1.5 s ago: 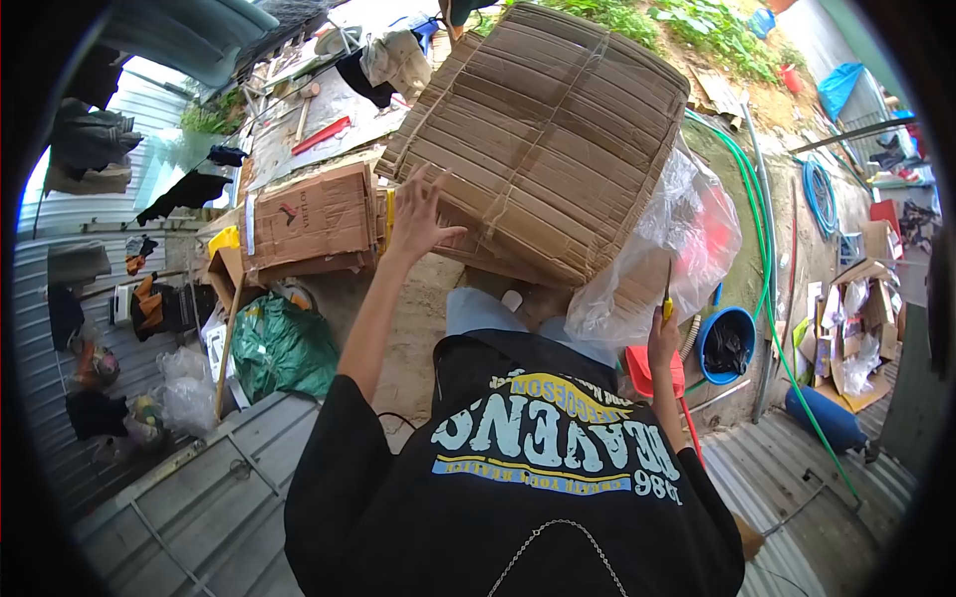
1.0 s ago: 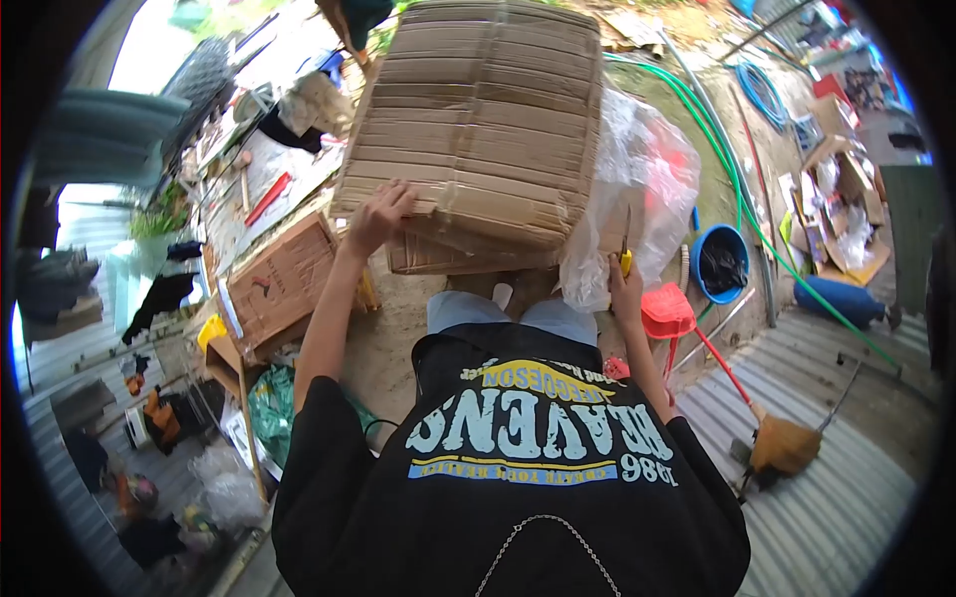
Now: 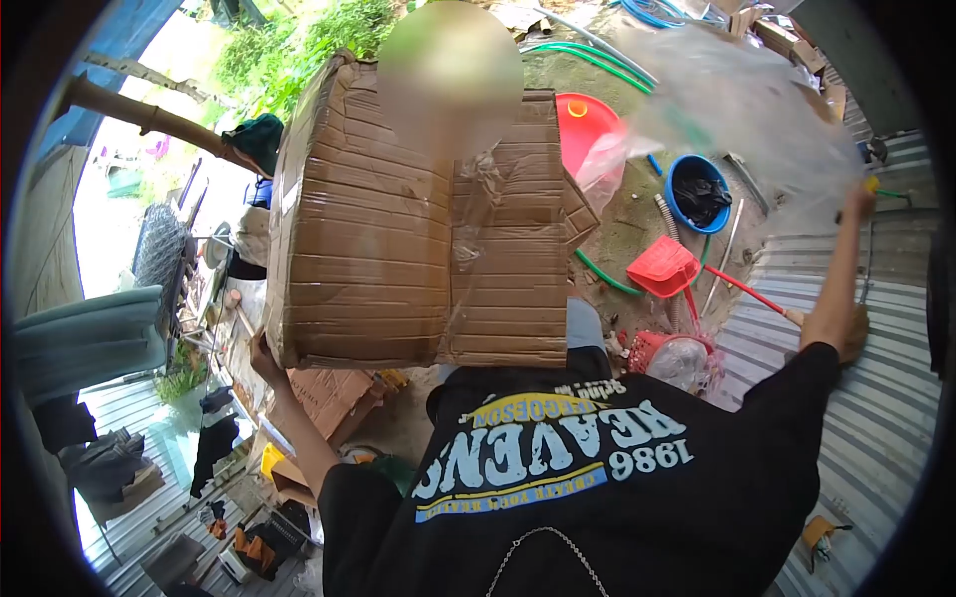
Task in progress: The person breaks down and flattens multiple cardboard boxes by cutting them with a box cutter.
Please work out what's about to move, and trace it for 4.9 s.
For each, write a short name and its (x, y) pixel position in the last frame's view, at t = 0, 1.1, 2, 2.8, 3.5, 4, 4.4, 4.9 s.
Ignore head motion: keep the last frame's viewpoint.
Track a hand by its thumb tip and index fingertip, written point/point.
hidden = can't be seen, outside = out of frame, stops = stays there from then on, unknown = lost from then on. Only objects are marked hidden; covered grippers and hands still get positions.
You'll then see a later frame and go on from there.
taped brown cardboard box: (358, 216) (410, 190) stops
clear plastic bag: (739, 119) (836, 205) (614, 362) (472, 560) outside (592, 473) (604, 437) (510, 434)
yellow-handled box cutter: (871, 185) (913, 233) (529, 190) stops
left hand: (265, 336)/(265, 327) (746, 84)/(740, 99) (552, 412)/(570, 391) outside/(445, 596) (438, 485)/(423, 463) (568, 495)/(578, 460) (610, 440)/(615, 402) (483, 409)/(499, 391)
right hand: (856, 178)/(861, 187) (902, 230)/(896, 226) (631, 211)/(628, 195) (518, 548)/(517, 542) (576, 596)/outside (648, 308)/(646, 306) (572, 411)/(559, 411) (573, 431)/(564, 420)

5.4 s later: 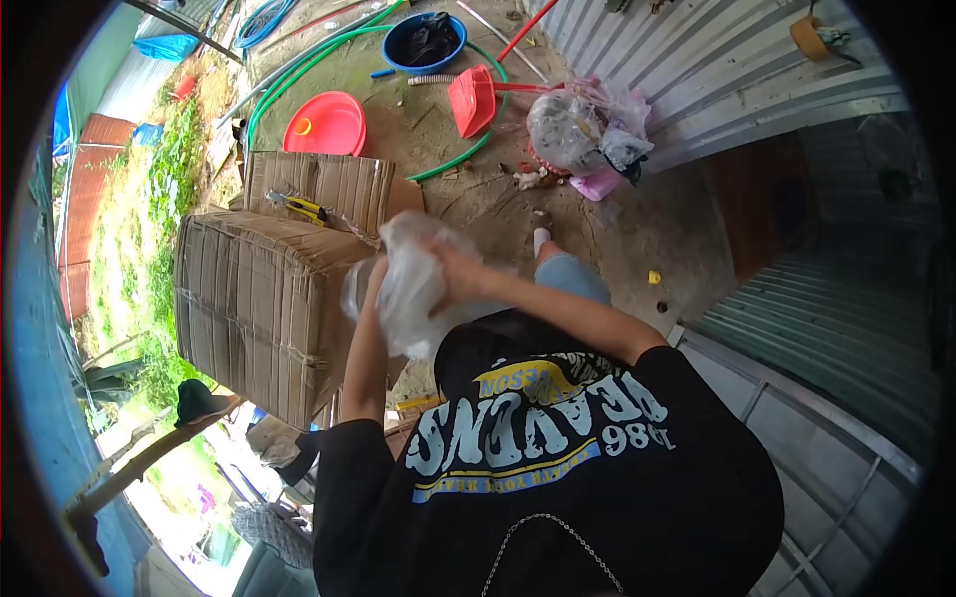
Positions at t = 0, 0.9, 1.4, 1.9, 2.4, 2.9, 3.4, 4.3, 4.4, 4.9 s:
clear plastic bag: (418, 284) (627, 75) (583, 124) (577, 156) (589, 120) stops
yellow-handled box cutter: (302, 207) (302, 207) (302, 207) (302, 207) (302, 207) (302, 207) (302, 207) (302, 177) (275, 189) (261, 339)
left hand: (416, 238)/(427, 222) (519, 115)/(514, 118) (567, 247)/(570, 250) (567, 225)/(571, 227) (538, 260)/(543, 258) (461, 329)/(461, 329) (342, 369)/(316, 378) (311, 379)/(290, 368) (316, 377)/(295, 368) (301, 380)/(313, 372)
right hand: (433, 306)/(417, 243) (652, 97)/(653, 78) (597, 123)/(597, 107) (583, 136)/(588, 133) (595, 118)/(593, 102) (530, 164)/(531, 157) (332, 181)/(337, 177) (302, 170)/(305, 163) (277, 175)/(280, 165) (275, 319)/(268, 322)

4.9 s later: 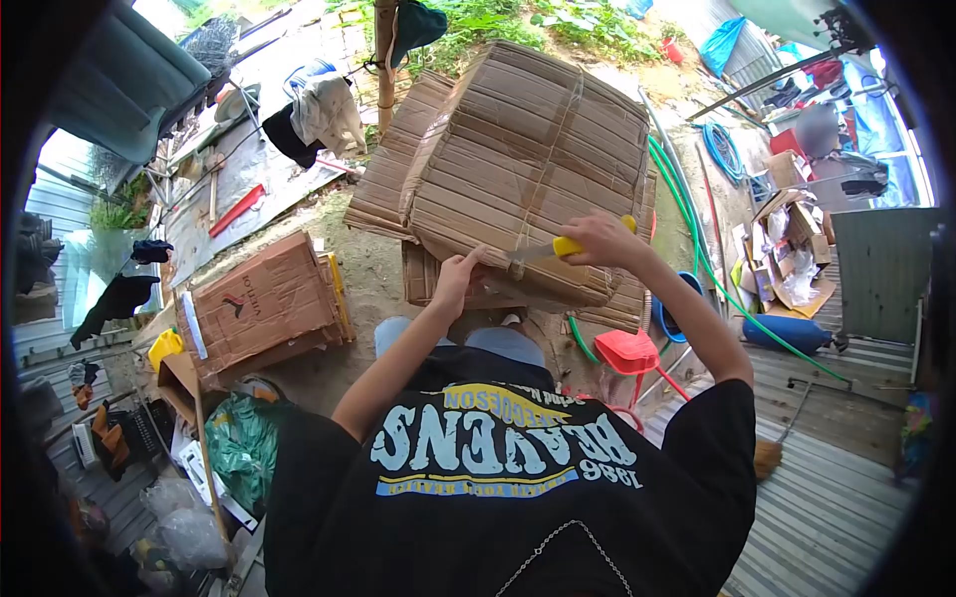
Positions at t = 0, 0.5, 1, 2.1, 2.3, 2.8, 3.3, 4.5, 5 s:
yellow-handled box cutter: (571, 245) (542, 205) hidden (572, 267) (570, 313) (577, 331) (631, 465) (717, 490) outside
left hand: (480, 247)/(484, 260) (476, 249)/(478, 267) (480, 259)/(485, 260) (461, 244)/(471, 241) (483, 256)/(492, 256) (495, 252)/(519, 249) (527, 249)/(526, 246) (525, 365)/(521, 370) (556, 359)/(553, 361)
right hand: (573, 254)/(567, 239) (538, 229)/(543, 220) (658, 34)/(666, 40) (555, 249)/(555, 262) (554, 305)/(563, 310) (543, 300)/(559, 305) (624, 452)/(624, 456) (732, 493)/(738, 481) outside

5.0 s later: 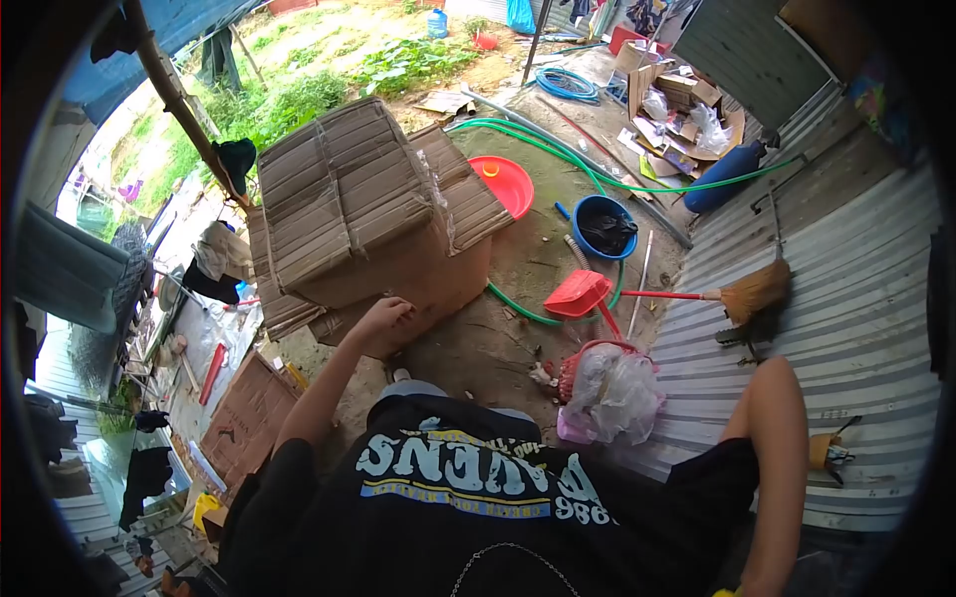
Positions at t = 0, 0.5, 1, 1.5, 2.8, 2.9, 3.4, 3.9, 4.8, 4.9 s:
taped brown cardboard box: (351, 201) (349, 198) (346, 185) (346, 185) (346, 185) (346, 185) (346, 185) (343, 191) (356, 131) (365, 119)
yellow-handled box cutter: (727, 591) (804, 564) (398, 165) hidden (279, 236) (283, 230) (482, 161) (553, 190) (549, 143) (549, 138)
left hand: (407, 305)/(413, 310) (359, 260)/(365, 262) (503, 265)/(523, 275) (385, 207)/(448, 172) (556, 137)/(586, 116) (554, 136)/(585, 115) (387, 264)/(381, 262) (354, 226)/(348, 235) (468, 97)/(466, 84) (467, 88)/(469, 73)

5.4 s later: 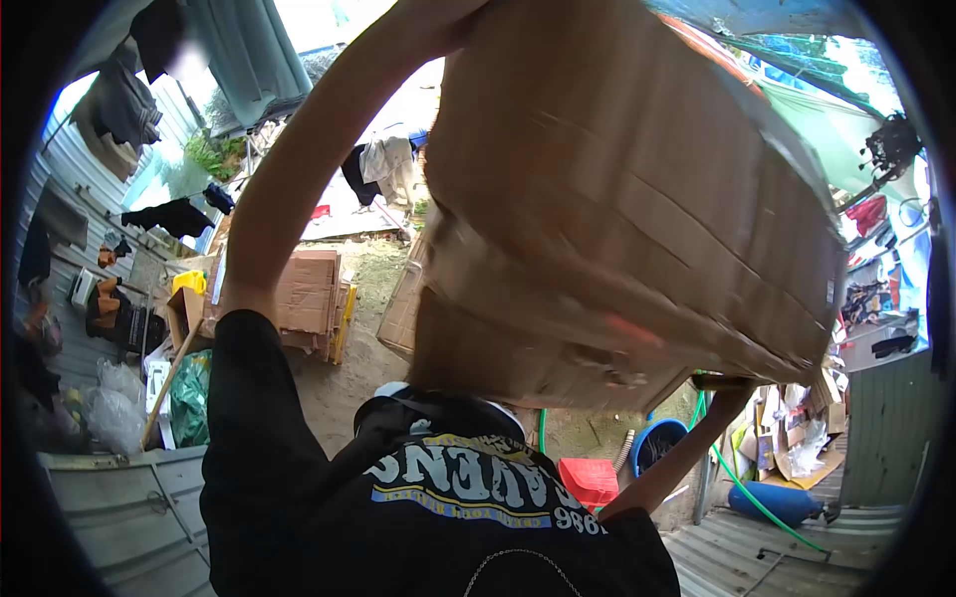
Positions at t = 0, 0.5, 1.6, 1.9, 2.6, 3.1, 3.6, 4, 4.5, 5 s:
taped brown cardboard box: (620, 216) (492, 251) (489, 283) (466, 284) (533, 248) (549, 253) (551, 257) (548, 264) (567, 270) (548, 272)
yellow-handled box cutter: (720, 382) (517, 427) (483, 251) (478, 271) (650, 497) (605, 517) (627, 373) (593, 364) (577, 350) (563, 363)
left hand: outside (488, 246)/(493, 232) (514, 346)/(512, 327) (500, 342)/(499, 329) (545, 295)/(555, 274) (561, 264)/(553, 239) (611, 230)/(596, 231) (594, 305)/(597, 258) (608, 262)/(601, 253) (575, 323)/(566, 298)
right hand: (745, 370)/(741, 358) (518, 403)/(516, 399) (459, 247)/(462, 243) (491, 282)/(488, 279) (651, 504)/(652, 505) (601, 526)/(601, 525) (639, 348)/(631, 347) (607, 338)/(600, 340) (587, 317)/(580, 321) (560, 334)/(553, 342)

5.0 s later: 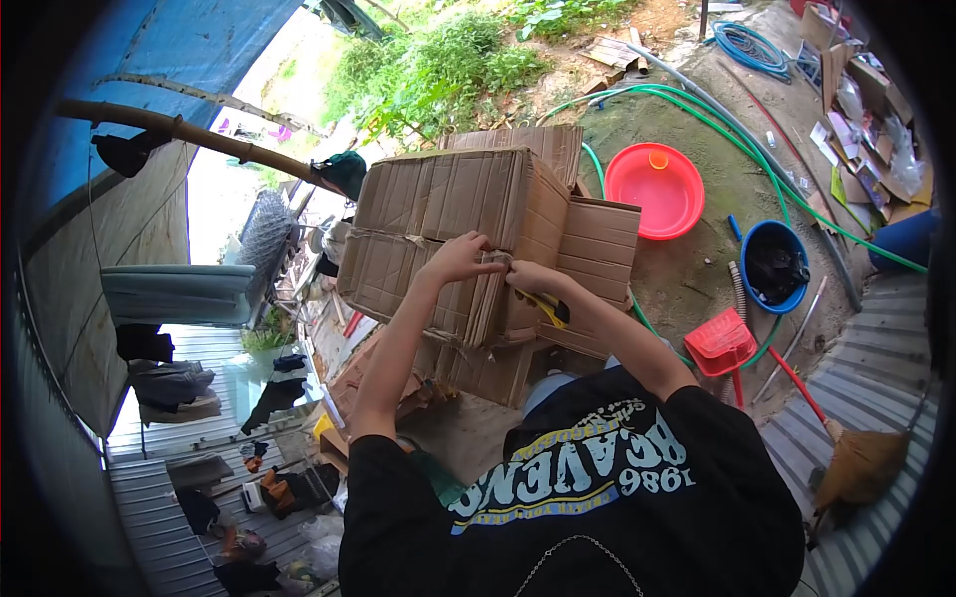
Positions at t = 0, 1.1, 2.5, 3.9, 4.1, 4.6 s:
taped brown cardboard box: (451, 246) (408, 282) (413, 277) (424, 300) stops
yellow-handled box cutter: (538, 298) (381, 294) hidden (502, 381) (502, 380) (493, 366)
left hand: (500, 268)/(485, 250) (455, 382)/(452, 374) (470, 438)/(463, 421) (471, 374)/(458, 360) (475, 373)/(462, 361) (473, 363)/(460, 355)
right hand: (511, 280)/(515, 288) (389, 296)/(392, 292) (515, 133)/(511, 100) (502, 388)/(511, 378) (500, 386)/(511, 381) (499, 374)/(504, 370)

